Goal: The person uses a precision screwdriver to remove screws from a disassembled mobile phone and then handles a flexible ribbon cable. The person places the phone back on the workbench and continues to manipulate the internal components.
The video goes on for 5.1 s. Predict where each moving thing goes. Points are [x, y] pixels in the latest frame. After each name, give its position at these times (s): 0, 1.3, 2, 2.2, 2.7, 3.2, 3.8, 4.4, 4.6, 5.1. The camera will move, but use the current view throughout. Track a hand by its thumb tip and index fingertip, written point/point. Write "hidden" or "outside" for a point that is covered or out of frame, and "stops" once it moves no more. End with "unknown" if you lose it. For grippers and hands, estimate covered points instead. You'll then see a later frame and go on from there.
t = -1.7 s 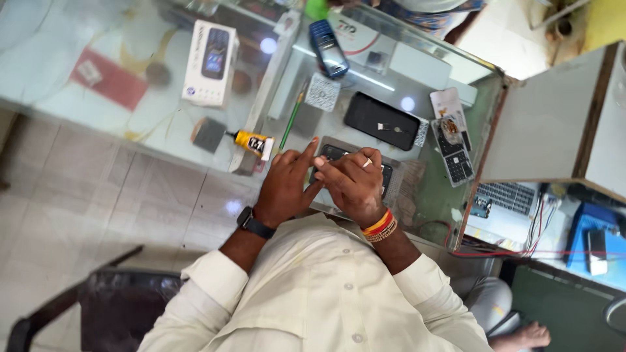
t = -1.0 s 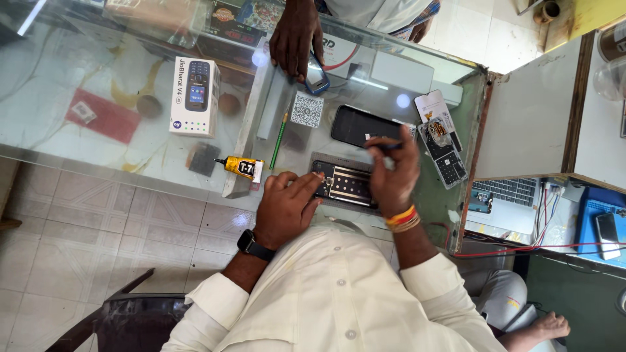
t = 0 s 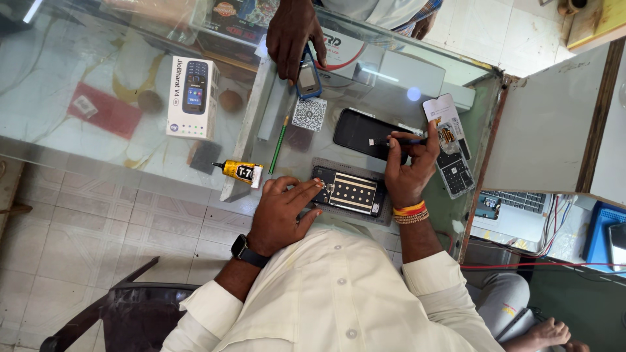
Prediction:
blue and black precision screwdriver: [407, 142] [343, 159] [343, 158] [346, 158] [346, 159] [344, 159] [341, 162] [339, 166] [336, 169] [323, 172]
left hand: [318, 213]/[320, 185] [314, 208]/[300, 162] [318, 208]/[310, 169] stops
right hand: [395, 140]/[435, 121] [333, 163]/[360, 133] [332, 163]/[359, 132] [335, 161]/[364, 131] [336, 162]/[364, 132] [333, 162]/[360, 133] [331, 165]/[357, 137] [330, 166]/[351, 142] [327, 168]/[346, 146] [322, 171]/[327, 152]

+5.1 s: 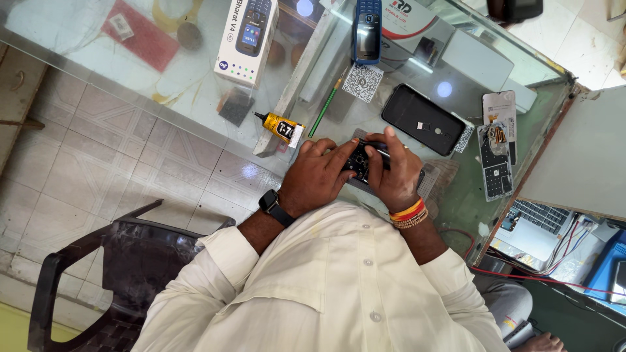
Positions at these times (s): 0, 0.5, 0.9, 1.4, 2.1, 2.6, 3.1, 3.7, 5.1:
blue and black precision screwdriver: [375, 145] hidden hidden hidden hidden hidden hidden hidden [459, 149]
left hand: [354, 175]/[355, 140] [352, 184]/[364, 172] [356, 188]/[365, 172] [355, 188]/[367, 173] [355, 188]/[366, 174] [356, 191]/[363, 176] [361, 185]/[369, 175] [364, 188]/[370, 172] [363, 191]/[371, 149]
right hand: [370, 144]/[388, 124] [368, 147]/[373, 122] [364, 150]/[369, 125] [375, 144]/[378, 113] [368, 146]/[372, 120] [364, 148]/[374, 121] [368, 152]/[372, 131] [397, 142]/[425, 115] [443, 150]/[492, 133]

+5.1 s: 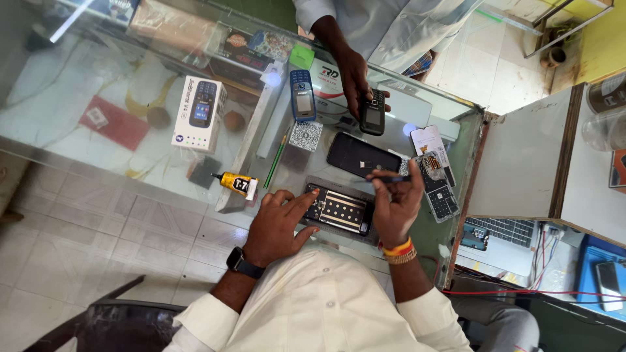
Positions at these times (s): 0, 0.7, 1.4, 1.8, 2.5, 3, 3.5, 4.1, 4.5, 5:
blue and black precision screwdriver: [390, 179] [365, 190] [350, 196] [351, 194] [351, 195] [351, 195] [339, 200] [335, 199] [332, 199] [329, 198]
left hand: [317, 229]/[315, 190] [313, 226]/[315, 189] [304, 223]/[303, 198] [312, 232]/[312, 212] [315, 230]/[314, 211] [314, 229]/[313, 210] [315, 228]/[315, 211] [320, 236]/[327, 218] stops
right hand: [378, 182]/[411, 161] [354, 195]/[380, 169] [341, 201]/[364, 174] [343, 199]/[366, 172] [342, 199]/[365, 172] [343, 199]/[366, 173] [334, 202]/[347, 179] [322, 205]/[323, 186] [321, 204]/[322, 183] [330, 199]/[329, 179]

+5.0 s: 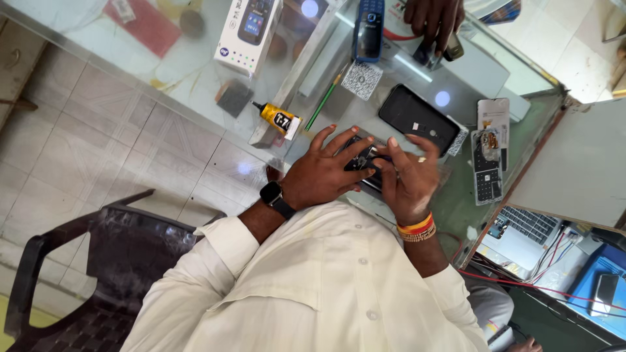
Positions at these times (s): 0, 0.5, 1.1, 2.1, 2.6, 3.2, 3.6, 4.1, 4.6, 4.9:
blue and black precision screwdriver: [382, 157] [377, 158] hidden [428, 204] [401, 213] [397, 212] [442, 201] [447, 176] [450, 184] [450, 184]
left hand: [358, 193]/[370, 175] [358, 195]/[370, 176] [360, 192]/[373, 175] [370, 193]/[382, 176] [399, 201]/[429, 176] [408, 206]/[437, 187] [405, 206]/[424, 192] [408, 207]/[435, 185] [408, 206]/[441, 181] [402, 203]/[430, 188]
right hand: [381, 158]/[390, 137] [384, 158]/[393, 134] [379, 163]/[388, 140] [434, 209]/[453, 191] [413, 216]/[412, 199] [412, 215]/[414, 202] [446, 206]/[458, 195] [454, 191]/[467, 183] [476, 191]/[517, 181] [469, 187]/[523, 177]

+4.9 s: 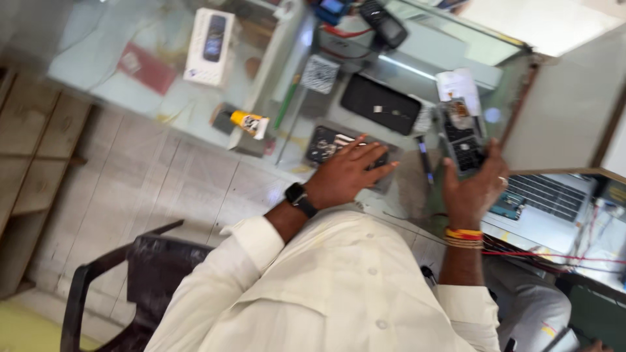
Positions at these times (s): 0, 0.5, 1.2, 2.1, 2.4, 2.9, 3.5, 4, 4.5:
purple phone back cover with ribbon cable: [463, 137] [462, 140] [404, 147] [353, 182] [347, 187] [331, 186] [326, 183] [360, 177] [363, 175]
left hand: [373, 182]/[394, 162] [312, 150]/[307, 105] [286, 162]/[283, 128] [328, 169]/[332, 162] [330, 176]/[333, 168] [322, 181]/[324, 159] [318, 172]/[324, 163] [313, 161]/[329, 169] [330, 172]/[339, 168]
right hand: [445, 160]/[494, 139] [443, 165]/[493, 150] [394, 175]/[439, 154] [355, 211]/[366, 169] [345, 197]/[345, 174] [322, 200]/[324, 179] [323, 210]/[317, 185] [355, 167]/[352, 164] [354, 162]/[350, 159]

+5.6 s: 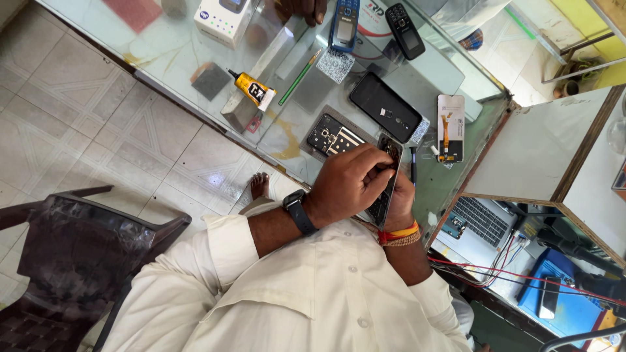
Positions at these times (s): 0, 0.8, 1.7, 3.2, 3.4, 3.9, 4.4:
purple phone back cover with ribbon cable: [387, 181] [382, 173] [370, 182] [359, 164] [362, 167] [358, 176] [351, 185]
left hand: [389, 173]/[386, 163] [375, 163]/[379, 158] [356, 169]/[361, 167] [331, 159]/[331, 159] [332, 160]/[334, 162] [324, 157]/[336, 156] [328, 166]/[336, 164]
right hand: [390, 164]/[371, 156] [392, 154]/[378, 152] [373, 165]/[368, 158] [353, 153]/[350, 140] [357, 154]/[352, 142] [371, 179]/[360, 168] [350, 191]/[358, 177]

